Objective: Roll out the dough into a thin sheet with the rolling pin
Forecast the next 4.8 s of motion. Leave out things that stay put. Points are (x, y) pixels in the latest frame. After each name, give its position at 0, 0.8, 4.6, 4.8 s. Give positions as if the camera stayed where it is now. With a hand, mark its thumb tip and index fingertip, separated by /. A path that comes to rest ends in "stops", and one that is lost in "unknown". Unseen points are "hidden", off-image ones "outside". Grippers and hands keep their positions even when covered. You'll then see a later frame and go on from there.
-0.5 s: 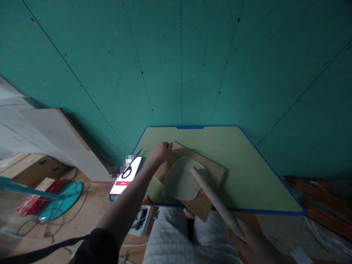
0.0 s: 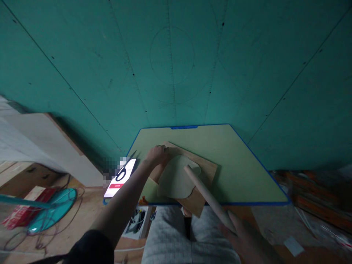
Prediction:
wooden rolling pin: (210, 199) (194, 208) hidden (207, 205)
left hand: (166, 148)/(165, 152) (188, 176)/(193, 165) (121, 160)/(120, 166) (125, 158)/(125, 159)
right hand: (221, 224)/(219, 221) (208, 237)/(203, 213) unknown

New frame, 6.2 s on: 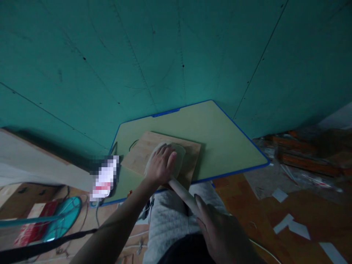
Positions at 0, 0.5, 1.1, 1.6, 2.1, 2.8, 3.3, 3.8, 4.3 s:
wooden rolling pin: (183, 194) (198, 191) (202, 186) (204, 180) (203, 188) (204, 184) (220, 171) (219, 173) (223, 170)
left hand: (175, 153)/(177, 150) (199, 171)/(195, 157) (203, 161)/(196, 148) (204, 149)/(197, 143) (198, 161)/(190, 150) (189, 162)/(186, 150) (157, 184)/(163, 179) (144, 171)/(154, 166) (180, 164)/(175, 149)
right hand: (200, 218)/(192, 196) (214, 204)/(205, 192) (218, 204)/(205, 190) (224, 209)/(220, 199) (224, 204)/(213, 191) (227, 195)/(215, 185) (235, 193)/(238, 195) (233, 195)/(236, 199) (234, 194)/(238, 196)

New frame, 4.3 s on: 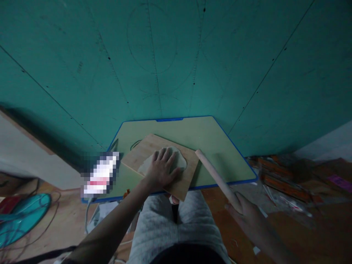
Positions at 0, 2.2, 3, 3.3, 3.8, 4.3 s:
wooden rolling pin: (218, 180) hidden hidden (192, 189) (197, 185) (200, 173)
left hand: (180, 169)/(176, 154) (129, 151)/(130, 147) (94, 162)/(99, 164) (162, 160)/(164, 157) (193, 157)/(190, 149) (200, 143)/(193, 141)

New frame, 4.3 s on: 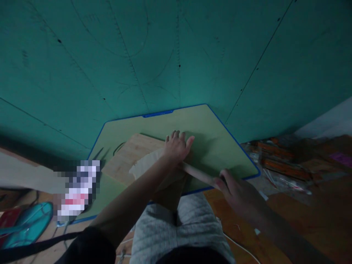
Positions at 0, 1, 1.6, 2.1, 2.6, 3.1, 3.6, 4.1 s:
wooden rolling pin: (195, 172) (221, 175) (187, 192) (192, 187) (185, 191) (162, 174) (131, 179) (135, 186)
left hand: (192, 139)/(185, 136) (184, 172)/(177, 153) (173, 165)/(175, 157) (188, 150)/(185, 144) (181, 167)/(178, 155) (143, 175)/(144, 170) (117, 192)/(114, 196) (120, 204)/(119, 209)
right hand: (216, 180)/(218, 183) (229, 196)/(230, 200) (203, 208)/(200, 196) (203, 191)/(208, 212) (202, 208)/(201, 200) (178, 180)/(180, 172) (145, 166)/(148, 161) (107, 137)/(116, 147)

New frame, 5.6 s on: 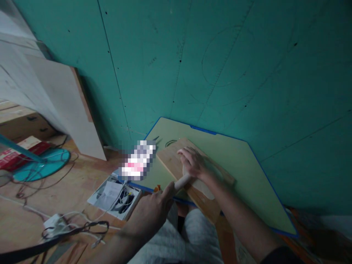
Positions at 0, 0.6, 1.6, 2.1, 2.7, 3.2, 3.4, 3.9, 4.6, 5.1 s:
wooden rolling pin: (178, 185) (176, 183) (180, 189) (200, 170) (194, 165) (198, 176) (200, 181) (196, 163) (197, 164) (198, 166)
left hand: (168, 199)/(172, 188) (166, 196)/(169, 188) (170, 203)/(172, 186) (189, 179)/(190, 169) (194, 159)/(192, 154) (197, 184)/(192, 168) (198, 191)/(192, 174) (198, 154)/(191, 145) (196, 155)/(192, 150) (195, 160)/(190, 159)
right hand: (182, 155)/(178, 155) (182, 159)/(175, 152) (187, 173)/(178, 161) (226, 158)/(215, 151) (203, 156)/(200, 148) (210, 180)/(203, 166) (216, 186)/(205, 171) (208, 156)/(204, 147) (204, 155)/(204, 148) (210, 162)/(206, 158)

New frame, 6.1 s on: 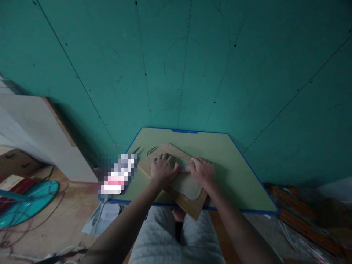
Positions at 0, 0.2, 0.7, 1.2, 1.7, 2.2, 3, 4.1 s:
wooden rolling pin: (183, 169) (183, 168) (183, 173) (188, 186) (209, 192) (211, 178) (213, 178) (214, 183)
left hand: (176, 162)/(172, 162) (176, 162)/(172, 161) (178, 172)/(174, 168) (179, 187)/(179, 177) (206, 185)/(200, 168) (209, 166)/(207, 157) (213, 160)/(213, 157) (212, 166)/(207, 158)
right hand: (192, 162)/(191, 163) (193, 162)/(192, 164) (190, 170)/(192, 166) (201, 204)/(198, 185) (217, 200)/(217, 189) (219, 179)/(221, 184) (222, 180)/(224, 187) (214, 188)/(224, 194)

